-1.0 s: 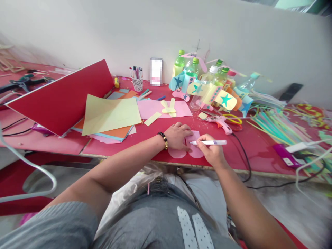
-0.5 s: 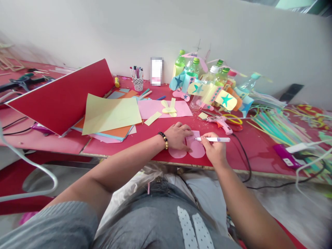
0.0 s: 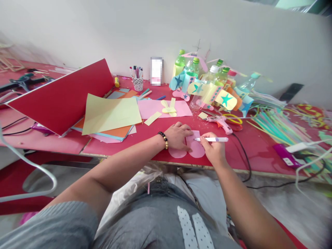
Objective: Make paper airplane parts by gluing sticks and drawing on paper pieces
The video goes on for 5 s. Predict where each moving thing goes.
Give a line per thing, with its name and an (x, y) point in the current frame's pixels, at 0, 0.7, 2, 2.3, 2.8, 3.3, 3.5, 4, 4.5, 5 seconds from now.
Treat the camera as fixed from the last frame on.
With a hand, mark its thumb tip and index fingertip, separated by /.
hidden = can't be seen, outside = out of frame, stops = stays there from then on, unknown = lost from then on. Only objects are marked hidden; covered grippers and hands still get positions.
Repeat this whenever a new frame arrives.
right hand: (201, 137)/(202, 139) (202, 139)/(202, 142) (205, 138)/(204, 141) (201, 137)/(201, 138) (201, 139)/(201, 142) (201, 137)/(201, 139) (201, 139)/(200, 141) (199, 144)/(200, 148) (197, 141)/(198, 143) (201, 140)/(201, 142)

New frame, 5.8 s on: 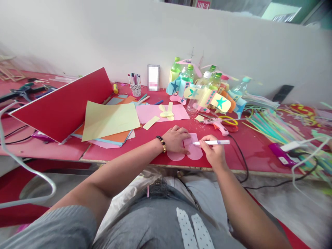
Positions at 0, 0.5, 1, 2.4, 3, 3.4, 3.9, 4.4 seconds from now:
white marker pen: (211, 142) (205, 144) (204, 144) (215, 142) (203, 145) (210, 144) (215, 145) (214, 145)
right hand: (201, 141)/(201, 143) (195, 144)/(196, 146) (194, 144)/(195, 146) (204, 140)/(204, 143) (194, 144)/(194, 146) (201, 144)/(201, 149) (205, 144)/(206, 149) (205, 145)/(205, 150)

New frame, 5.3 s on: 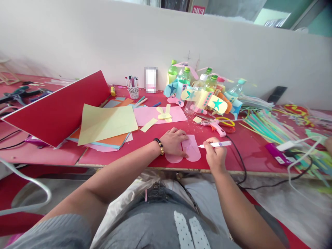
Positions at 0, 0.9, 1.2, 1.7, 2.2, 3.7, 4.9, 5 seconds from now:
white marker pen: (215, 145) (210, 145) (208, 147) (204, 150) (206, 147) (207, 146) (213, 144) (213, 144)
right hand: (205, 142)/(205, 146) (201, 143)/(202, 147) (198, 145)/(199, 150) (194, 149)/(196, 154) (195, 147)/(196, 150) (197, 145)/(197, 148) (201, 143)/(202, 146) (202, 143)/(202, 146)

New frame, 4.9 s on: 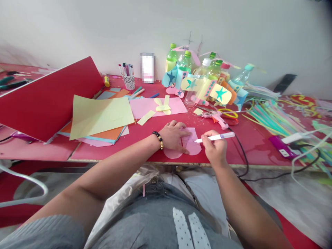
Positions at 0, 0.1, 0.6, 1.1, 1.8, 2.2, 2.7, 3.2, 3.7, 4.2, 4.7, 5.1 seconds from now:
white marker pen: (214, 138) (215, 137) (206, 141) (217, 135) (216, 135) (215, 135) (223, 136) (225, 136) (222, 135) (213, 136) (204, 135) (203, 135)
left hand: (188, 153)/(192, 134) (188, 153)/(192, 134) (188, 153)/(192, 134) (190, 155)/(192, 134) (189, 155)/(192, 134) (190, 155)/(192, 134) (190, 154)/(192, 134) (188, 138)/(189, 124) (169, 125)/(169, 123) (167, 128)/(168, 128) stops
right hand: (202, 136)/(203, 140) (202, 136)/(203, 140) (195, 140)/(196, 144) (207, 134)/(207, 138) (206, 134)/(206, 137) (204, 134)/(204, 137) (212, 133)/(211, 135) (216, 134)/(216, 133) (214, 130)/(214, 128) (205, 131)/(203, 128) (197, 134)/(196, 129) (197, 134)/(194, 129)

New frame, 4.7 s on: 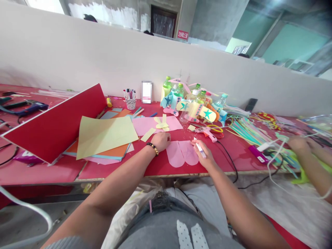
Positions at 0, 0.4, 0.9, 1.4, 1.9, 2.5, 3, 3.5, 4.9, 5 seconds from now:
white marker pen: (200, 148) (199, 148) (198, 148) (198, 148) (198, 148) (197, 148) (208, 147) (197, 150) (191, 152) (191, 153)
pink rounded paper wing: (175, 154) (176, 154) (177, 155) stops
left hand: (167, 141)/(169, 142) (169, 142)/(170, 142) (170, 143)/(171, 144) (173, 143)/(174, 142) (177, 159)/(178, 150) (179, 161)/(179, 149) (177, 169)/(180, 157) (178, 164)/(176, 146) stops
right hand: (194, 147)/(192, 143) (194, 148)/(191, 143) (193, 148)/(191, 143) (193, 148)/(192, 142) (193, 149)/(191, 143) (192, 150)/(191, 144) (203, 144)/(199, 142) (189, 148)/(189, 150) (183, 150)/(183, 153) (183, 152)/(183, 155)

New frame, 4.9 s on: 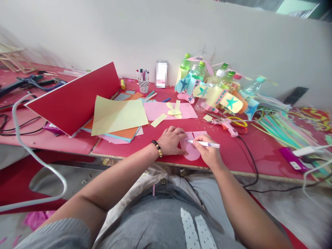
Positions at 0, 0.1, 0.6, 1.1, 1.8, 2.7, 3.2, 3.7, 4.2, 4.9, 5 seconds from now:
white marker pen: (203, 144) (204, 145) (207, 143) (203, 142) (207, 145) (203, 146) (200, 147) (201, 147) (200, 147) (212, 143) (212, 143)
right hand: (195, 141)/(194, 143) (195, 143)/(194, 146) (197, 141)/(196, 143) (195, 139)/(194, 140) (198, 141)/(199, 146) (194, 144)/(194, 145) (191, 146)/(190, 147) (192, 145)/(192, 146) (191, 145)/(191, 146) (203, 140)/(204, 143) (204, 141)/(204, 143)

